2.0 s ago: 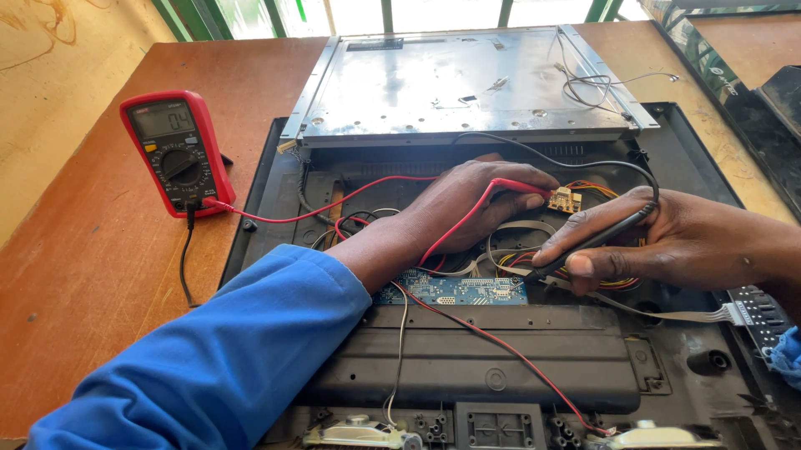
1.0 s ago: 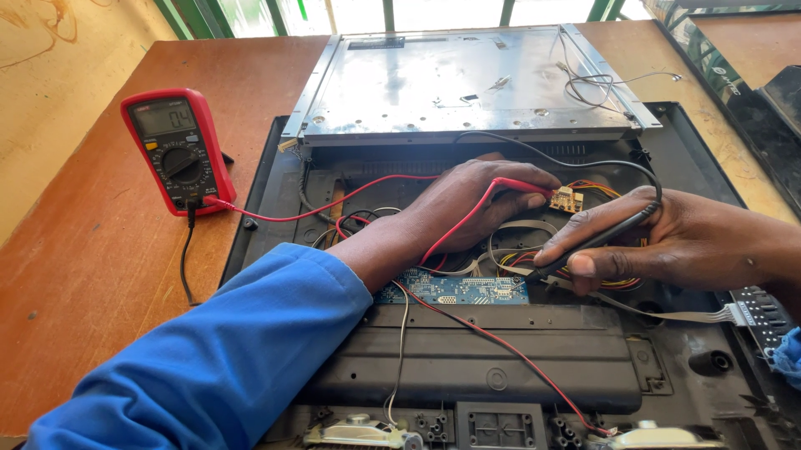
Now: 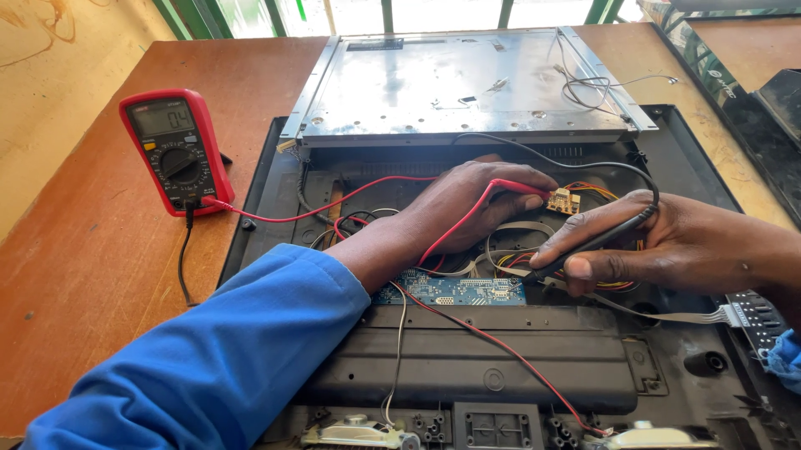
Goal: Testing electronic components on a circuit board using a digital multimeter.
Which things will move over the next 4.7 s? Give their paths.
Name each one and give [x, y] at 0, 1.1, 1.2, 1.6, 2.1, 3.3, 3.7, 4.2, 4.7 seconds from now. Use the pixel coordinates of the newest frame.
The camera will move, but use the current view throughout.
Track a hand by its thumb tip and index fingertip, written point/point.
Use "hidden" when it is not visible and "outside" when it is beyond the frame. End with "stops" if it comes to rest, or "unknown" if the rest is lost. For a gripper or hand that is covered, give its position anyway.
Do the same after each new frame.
right hand: [572, 271]/[535, 271] [565, 276]/[526, 273] [564, 276]/[525, 273] [570, 276]/[527, 273] [561, 282]/[518, 275] stops

